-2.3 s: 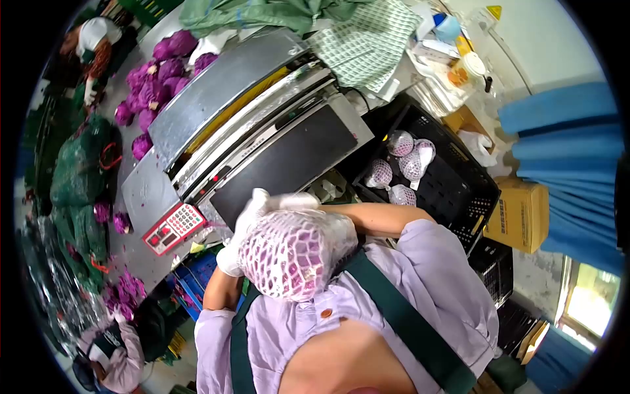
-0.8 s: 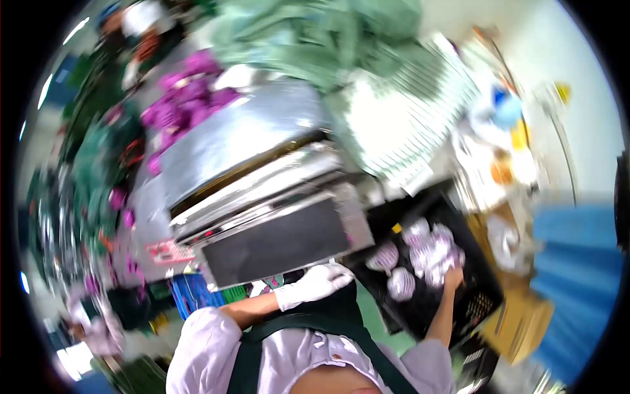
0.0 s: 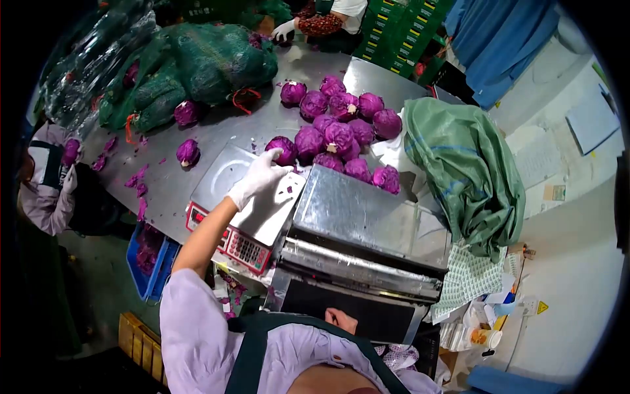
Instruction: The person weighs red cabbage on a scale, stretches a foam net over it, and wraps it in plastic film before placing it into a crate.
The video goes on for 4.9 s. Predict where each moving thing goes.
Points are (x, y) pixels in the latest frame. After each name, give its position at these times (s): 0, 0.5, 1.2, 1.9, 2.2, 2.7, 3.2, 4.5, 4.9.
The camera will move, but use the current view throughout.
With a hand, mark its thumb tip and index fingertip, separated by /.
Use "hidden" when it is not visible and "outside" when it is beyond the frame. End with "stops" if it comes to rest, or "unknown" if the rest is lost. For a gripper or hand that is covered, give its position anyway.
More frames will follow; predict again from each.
red cabbage with pale stem: (340, 138) (338, 126) (247, 192) (245, 190) (241, 188) stops
green woven sack: (465, 172) (465, 172) (465, 172) (490, 172) (485, 169) stops
white foam net sleeve: hidden hidden hidden hidden hidden (374, 167) (324, 289) (325, 308) (324, 309)
left hand: (291, 171)/(282, 152) (347, 139)/(340, 117) (254, 191)/(258, 169) (254, 178)/(250, 163) (242, 169)/(238, 157) (229, 218)/(227, 199) (318, 271)/(320, 262) (282, 140)/(279, 130) (332, 142)/(332, 127)
right hand: (327, 314)/(329, 311) (330, 313)/(332, 312) (400, 195)/(401, 188) (481, 193)/(489, 190) (445, 158)/(454, 145) (385, 193)/(388, 190) (342, 244)/(347, 223) (326, 269)/(330, 267) (323, 273)/(327, 270)

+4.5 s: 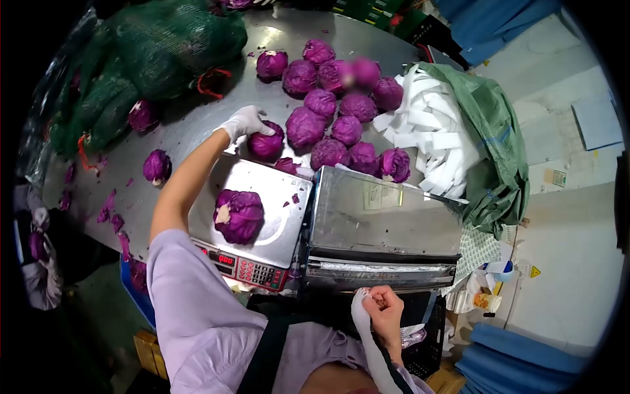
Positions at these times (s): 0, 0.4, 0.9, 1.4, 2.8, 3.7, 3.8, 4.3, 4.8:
red cabbage with pale stem: (238, 216) (238, 216) (238, 216) (238, 216) (238, 216) (238, 216) (238, 216) (238, 216) (252, 221)
smooth red cabbage: (346, 129) (346, 129) (352, 132) (343, 107) (195, 235) (195, 235) (195, 235) (195, 235) (191, 239)
white foam net sleeve: (372, 340) (370, 340) (386, 334) (393, 342) (332, 316) (259, 281) (251, 257) (238, 206) (232, 226)
left hand: (272, 132)/(263, 117) (337, 131)/(332, 109) (355, 144)/(347, 116) (339, 124)/(336, 86) (259, 314)/(279, 311) (204, 299)/(212, 282) (193, 277)/(204, 268) (184, 193)/(191, 196) (181, 209)/(195, 201)
right hand: (364, 299)/(367, 295) (361, 303)/(365, 298) (386, 297)/(389, 293) (392, 301)/(396, 297) (344, 325)/(327, 310) (304, 247)/(313, 243) (299, 221)/(306, 216) (267, 191)/(256, 195) (263, 180)/(252, 186)

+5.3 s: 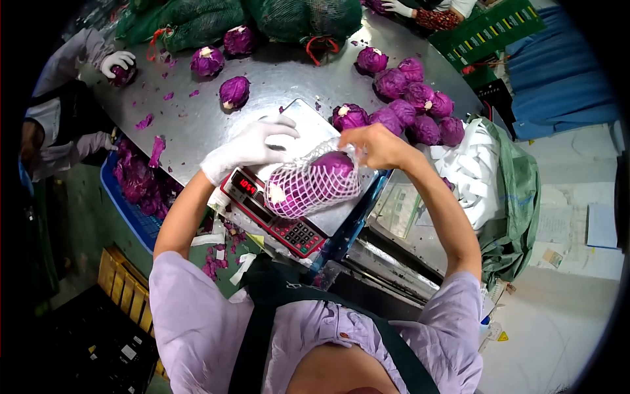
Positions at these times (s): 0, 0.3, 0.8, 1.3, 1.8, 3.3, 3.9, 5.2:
red cabbage with pale stem: (291, 191) (296, 193) (420, 236) (436, 244) (434, 248) (456, 274) (446, 247) (390, 346)
smooth red cabbage: (334, 172) (336, 172) (456, 217) (462, 223) (458, 224) (482, 261) (466, 228) (410, 330)
white foam net sleeve: (313, 182) (314, 181) (435, 220) (445, 232) (446, 235) (462, 263) (447, 231) (396, 333)
clear plastic film: hidden hidden hidden hidden (445, 305) (482, 307) (477, 264) (413, 343)
left hand: (285, 170)/(296, 145) (287, 220)/(294, 162) (419, 265)/(423, 215) (440, 269)/(439, 229) (386, 264)/(396, 260) (438, 286)/(447, 246) (470, 208)/(445, 189) (394, 305)/(376, 316)
right hand: (367, 159)/(348, 148) (335, 193)/(343, 150) (454, 221)/(455, 188) (474, 208)/(463, 193) (434, 294)/(433, 289) (441, 286)/(474, 254) (464, 216)/(468, 213) (417, 322)/(394, 330)

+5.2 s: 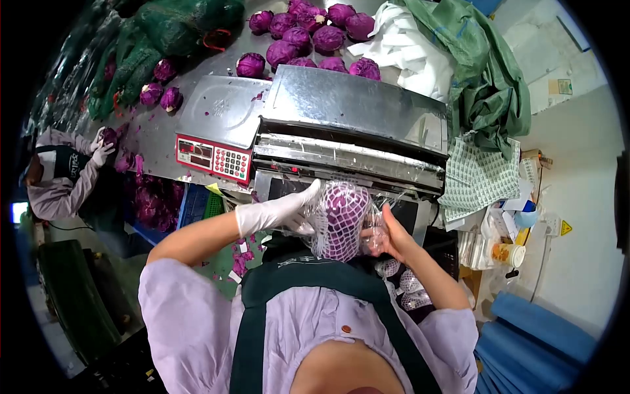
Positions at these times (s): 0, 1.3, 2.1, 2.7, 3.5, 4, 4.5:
red cabbage with pale stem: (337, 239) (371, 305) (411, 305) (414, 323) (446, 307) hidden hidden
smooth red cabbage: (345, 204) hidden (437, 291) (431, 319) (458, 304) hidden hidden
large leafy red cabbage: (364, 70) (364, 70) (364, 70) (364, 70) (364, 70) (365, 72) (353, 49)
white foam net sleeve: (341, 221) (362, 295) (414, 289) (425, 321) (427, 313) stops
clear plastic film: (345, 217) (409, 313) (430, 299) (424, 321) (452, 306) hidden hidden
left hand: (319, 183)/(325, 213) (378, 233)/(388, 257) (410, 254)/(405, 258) (399, 286)/(395, 282) (384, 229)/(382, 227) (362, 70)/(359, 48) (358, 35)/(352, 34)
right hand: (381, 205)/(360, 228) (422, 218)/(423, 229) (402, 318)/(418, 283) (419, 318)/(425, 328) (426, 237)/(427, 234) (348, 214)/(351, 211) (348, 215)/(351, 213)

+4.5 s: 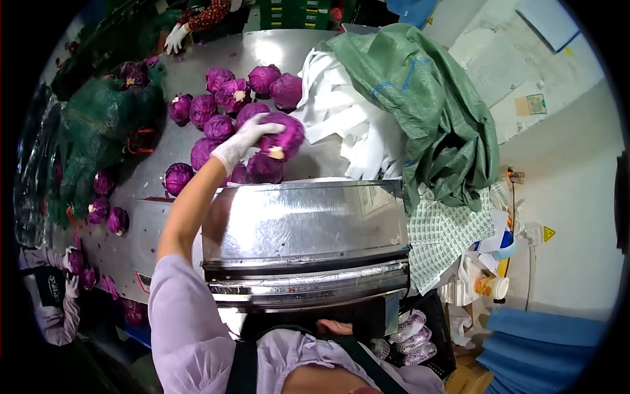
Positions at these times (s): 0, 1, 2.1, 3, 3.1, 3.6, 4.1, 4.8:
large leafy red cabbage: (280, 136) (153, 243) (115, 314) (144, 266) (131, 307) (191, 373) (222, 314) (299, 243)
white foam net sleeve: hidden hidden (197, 357) (162, 274) (153, 313) (191, 357) (229, 304) (306, 243)
left hand: (279, 128)/(275, 119) (120, 229)/(131, 232) (156, 338)/(153, 327) (140, 257)/(154, 249) (129, 290)/(144, 281) (165, 329)/(187, 320) (189, 280)/(196, 276) (258, 226)/(251, 209)
right hand: (317, 325)/(319, 323) (338, 111)/(336, 108) (183, 332)/(178, 306) (155, 251)/(159, 245) (152, 289)/(150, 279) (182, 346)/(182, 343) (258, 313)/(250, 263) (335, 265)/(342, 251)

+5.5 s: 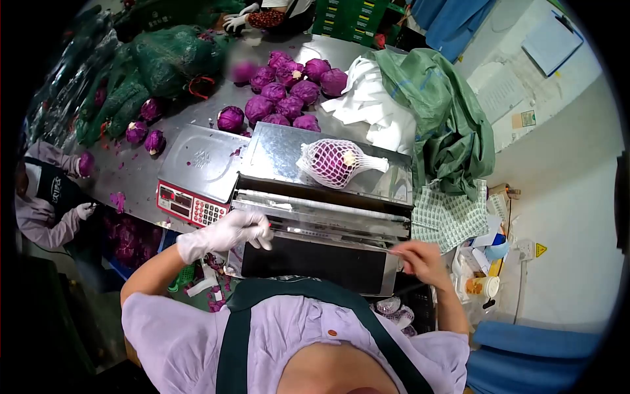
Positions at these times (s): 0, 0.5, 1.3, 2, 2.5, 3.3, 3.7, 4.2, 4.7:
large leafy red cabbage: (333, 163) (334, 163) (308, 268) (326, 269) (295, 315) (319, 331) (355, 337) (410, 369) (410, 369)
white foam net sleeve: (338, 163) (336, 163) (310, 268) (326, 269) (301, 316) (320, 333) (355, 337) (410, 369) (410, 369)
clear plastic film: (330, 234) (336, 178) (314, 262) (328, 269) (321, 315) (319, 330) (353, 336) (410, 369) (410, 369)
left hand: (265, 227)/(264, 234) (317, 187)/(326, 141) (286, 247)/(297, 266) (315, 254)/(308, 247) (323, 297)/(327, 303) (335, 292)/(343, 311) (387, 325)/(376, 327) (378, 326)/(370, 325) (348, 293)/(345, 290)
right hand: (404, 250)/(397, 249) (352, 190)/(363, 153) (337, 269)/(329, 280) (352, 271)/(354, 277) (399, 286)/(412, 300) (358, 304)/(361, 297) (373, 360)/(379, 342) (406, 372)/(397, 372) (355, 288)/(355, 286)

